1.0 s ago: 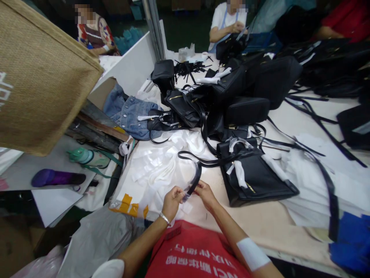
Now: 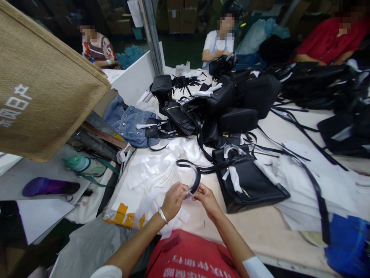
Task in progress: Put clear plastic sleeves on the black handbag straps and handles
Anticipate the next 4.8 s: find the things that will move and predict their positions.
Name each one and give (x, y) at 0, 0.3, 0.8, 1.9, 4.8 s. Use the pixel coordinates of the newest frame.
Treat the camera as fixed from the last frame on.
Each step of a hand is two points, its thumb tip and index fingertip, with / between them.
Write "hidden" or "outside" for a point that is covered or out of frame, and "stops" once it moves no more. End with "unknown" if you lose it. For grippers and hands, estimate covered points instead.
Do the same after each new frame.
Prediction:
clear plastic strap sleeve: (188, 193) (189, 194) (187, 193) (184, 192) (227, 272)
left hand: (186, 192)/(188, 194) (186, 189)/(186, 193) (184, 190)/(185, 193) (182, 188)/(183, 190) (243, 277)/(234, 251)
right hand: (194, 194)/(193, 190) (196, 194)/(193, 186) (191, 189)/(192, 190) (188, 179)/(187, 181) (245, 265)/(231, 240)

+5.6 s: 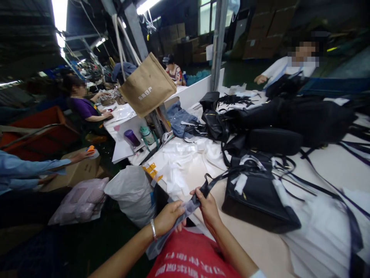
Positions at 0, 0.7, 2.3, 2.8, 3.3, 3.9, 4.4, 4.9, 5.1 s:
black leather backpack with gold zipper: (257, 197) (257, 197) (257, 197) (257, 197) (257, 197) (257, 197) (252, 197) (249, 220) (249, 220)
clear plastic strap sleeve: (176, 220) (193, 201) hidden hidden hidden (192, 179) (187, 170) (177, 185) (175, 192)
black leather backpack with flap and gold stud: hidden (262, 155) (262, 155) (273, 105) (228, 108) stops
left hand: (187, 208)/(187, 212) (191, 198)/(191, 201) unknown
right hand: (198, 190)/(194, 192) (206, 187)/(196, 190) (271, 147)/(267, 142) (319, 57)/(321, 59) (241, 108)/(238, 112) (217, 175)/(216, 178) (254, 210)/(254, 209) (200, 199)/(194, 199) (194, 181)/(187, 180)

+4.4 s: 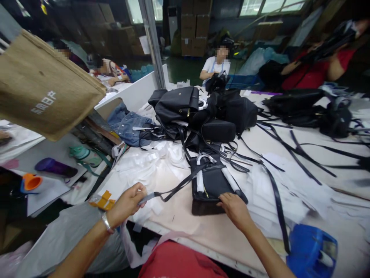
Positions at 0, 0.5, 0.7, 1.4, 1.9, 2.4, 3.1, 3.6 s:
black leather backpack with gold zipper: (216, 188) (219, 212) stops
clear plastic strap sleeve: (146, 199) (134, 234) (134, 243) (148, 236) (158, 227) (175, 215) (185, 209) (195, 206)
left hand: (147, 190)/(144, 197) (133, 226)/(133, 232) (129, 239)/(131, 244) (145, 231)/(145, 237) (156, 224)/(155, 230) (173, 211)/(171, 215) (186, 202)/(183, 207) (199, 195)/(195, 199)
right hand: (221, 206)/(220, 204) (169, 234)/(162, 234) (158, 209)/(150, 211) (163, 211)/(160, 207) (170, 211)/(166, 210) (182, 200)/(176, 201) (202, 195)/(197, 197) (212, 192)/(208, 194)

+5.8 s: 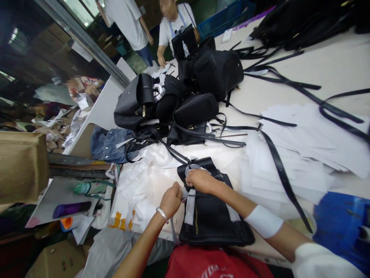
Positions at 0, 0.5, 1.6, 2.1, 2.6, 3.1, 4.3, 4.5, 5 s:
clear plastic strap sleeve: (178, 208) (179, 204) (180, 201) (184, 199) (187, 199) (187, 200) (184, 209) (183, 209) (180, 211)
left hand: (181, 191)/(181, 194) (183, 188)/(183, 191) (186, 185)/(187, 187) (190, 181)/(191, 181) (196, 179)/(194, 177) (198, 178)/(197, 181) (193, 191)/(193, 198) (195, 196)/(193, 198) (190, 200)/(190, 199)
right hand: (191, 184)/(192, 186) (200, 189)/(197, 181) (204, 180)/(196, 178) (206, 178)/(201, 178) (206, 180)/(202, 177) (206, 177)/(204, 178) (207, 179)/(206, 177) (207, 176)/(206, 175) (191, 180)/(193, 178)

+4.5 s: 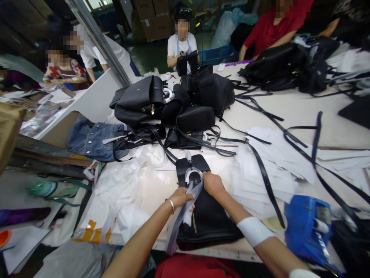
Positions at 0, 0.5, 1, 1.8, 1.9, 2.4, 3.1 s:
clear plastic strap sleeve: (183, 210) (180, 212) (178, 213) (178, 212) (178, 212) (176, 211) (157, 215)
left hand: (197, 196)/(194, 199) (190, 201)/(191, 199) (188, 201)/(186, 197) (186, 202)/(183, 199) (186, 202)/(183, 200) (180, 211)/(179, 209) (163, 203)/(164, 209)
right hand: (206, 178)/(205, 178) (193, 181)/(194, 179) (189, 183)/(190, 183) (189, 181)/(189, 181) (190, 181)/(190, 181) (190, 180)/(189, 180) (180, 191)/(182, 190)

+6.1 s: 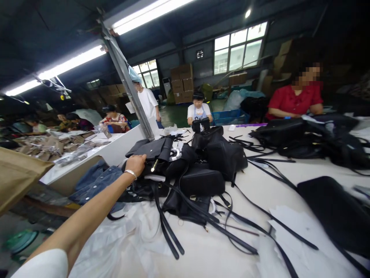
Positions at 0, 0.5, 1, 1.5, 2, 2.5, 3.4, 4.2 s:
black leather backpack with flap and gold stud: (150, 158) (147, 217) outside outside outside outside outside outside

